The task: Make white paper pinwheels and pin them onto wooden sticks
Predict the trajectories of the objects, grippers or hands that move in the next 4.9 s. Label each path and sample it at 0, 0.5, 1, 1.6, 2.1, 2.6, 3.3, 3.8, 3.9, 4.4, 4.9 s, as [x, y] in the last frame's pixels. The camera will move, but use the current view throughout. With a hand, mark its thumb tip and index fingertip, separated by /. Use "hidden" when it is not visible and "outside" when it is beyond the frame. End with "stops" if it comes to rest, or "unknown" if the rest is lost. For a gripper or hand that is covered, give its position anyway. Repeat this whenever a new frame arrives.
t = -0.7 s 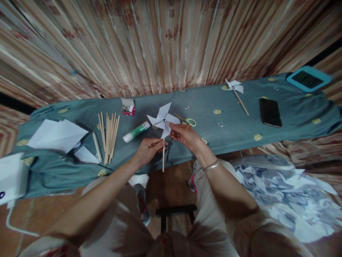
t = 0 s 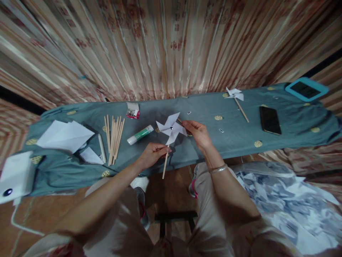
white paper pinwheel on wooden stick: [170, 136] [169, 135] [168, 134] [167, 134] [168, 131] [160, 123] [194, 109] [231, 97] [231, 97] [230, 98] [231, 101]
left hand: [172, 150]/[171, 154] [171, 149]/[170, 154] [171, 147]/[166, 155] [172, 145]/[164, 154] [173, 144]/[168, 152] [166, 135]/[166, 142] [167, 136]/[170, 142] [168, 138]/[169, 145] [167, 138]/[170, 144] [167, 138]/[169, 145] [165, 144]/[170, 144]
right hand: [183, 123]/[183, 125] [178, 127]/[178, 129] [175, 129]/[177, 130] [171, 131]/[173, 132] [169, 131]/[171, 135] [164, 141]/[167, 145] [195, 129]/[198, 133] [228, 112]/[235, 111] [229, 111]/[237, 110] [232, 110]/[239, 111] [201, 124]/[202, 119]

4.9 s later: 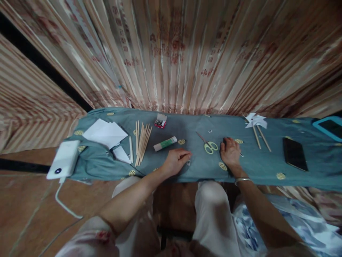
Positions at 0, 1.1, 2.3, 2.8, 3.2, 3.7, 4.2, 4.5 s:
left hand: [190, 156]/[193, 157] [131, 218]/[138, 214] [118, 139]/[116, 134] [115, 135]/[112, 134] [113, 133]/[111, 133] [114, 136]/[111, 138] stops

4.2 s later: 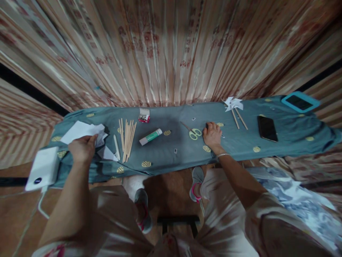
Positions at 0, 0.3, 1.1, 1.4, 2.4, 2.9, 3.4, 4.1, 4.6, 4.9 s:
white paper square: hidden hidden [98, 133] [101, 134] [132, 142] [147, 136] [168, 137] [172, 130] [170, 132] [171, 133]
white paper square: hidden hidden [96, 133] [99, 134] [129, 145] [128, 156] [144, 149] [127, 133] [97, 134] [103, 140]
left hand: [96, 136]/[95, 139] [96, 136]/[95, 140] [104, 140]/[102, 137] [105, 139]/[106, 137] [129, 139]/[127, 139] [125, 140]/[123, 138] [138, 140]/[136, 140] [115, 124]/[117, 127] [88, 138]/[76, 130] [86, 140]/[76, 133]
right hand: [205, 129]/[207, 124] [205, 129]/[207, 124] [205, 126]/[206, 123] [197, 125]/[198, 120] [122, 150]/[128, 130] [151, 134]/[152, 136] [171, 129]/[175, 136] [177, 124]/[179, 132] [175, 126]/[176, 132] [175, 127]/[177, 134]

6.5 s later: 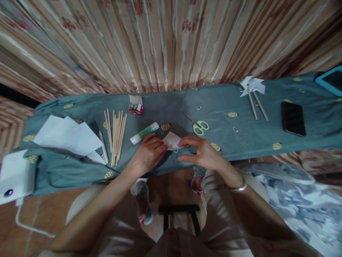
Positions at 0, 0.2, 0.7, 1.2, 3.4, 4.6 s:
left hand: [164, 150]/[168, 149] [166, 149]/[170, 146] [168, 154]/[172, 150] [166, 155]/[172, 150] [156, 160]/[158, 158] [165, 150]/[165, 151]
right hand: [178, 156]/[178, 148] [181, 147]/[181, 149] [179, 140]/[178, 143] [177, 138]/[176, 141] [183, 145]/[182, 139] [185, 148]/[177, 146]

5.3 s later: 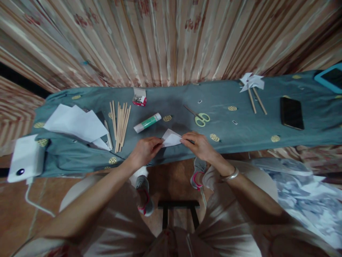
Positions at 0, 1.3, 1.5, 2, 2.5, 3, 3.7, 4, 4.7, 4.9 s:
left hand: [162, 144]/[164, 144] [162, 142]/[162, 146] [163, 142]/[162, 145] [168, 146]/[172, 139] [167, 153]/[178, 145] [168, 156]/[176, 142] stops
right hand: [181, 140]/[180, 144] [179, 139]/[178, 139] [181, 137]/[180, 133] [181, 137]/[180, 135] [181, 135]/[180, 133] stops

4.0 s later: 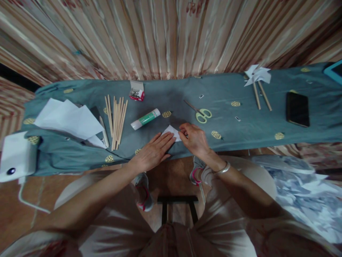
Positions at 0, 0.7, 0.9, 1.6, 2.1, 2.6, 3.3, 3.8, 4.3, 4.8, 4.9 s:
white paper square: [172, 133] [173, 133] [173, 133] [172, 136] [171, 135] [169, 134] [166, 131] [169, 124] [165, 118] [159, 110] [156, 107]
scissors with light green handles: [199, 112] [199, 112] [199, 112] [199, 112] [199, 112] [199, 112] [199, 112] [198, 113] [197, 114] [193, 114] [192, 116]
left hand: [169, 154]/[176, 140] [168, 155]/[176, 140] [168, 154]/[176, 140] [155, 157]/[160, 142] [150, 158]/[155, 145] [151, 155]/[154, 146] [155, 129]/[159, 126] [168, 128]/[165, 128] [163, 120]/[161, 123] [155, 111]/[154, 115] [153, 109]/[152, 112]
right hand: [180, 132]/[178, 130] [178, 135]/[178, 129] [178, 137]/[178, 128] [191, 139]/[185, 130] [194, 140]/[183, 133] [182, 138]/[179, 138] [182, 128]/[176, 128] [190, 117]/[181, 116] [201, 116]/[201, 116] [194, 119]/[193, 114] [192, 122]/[191, 117]

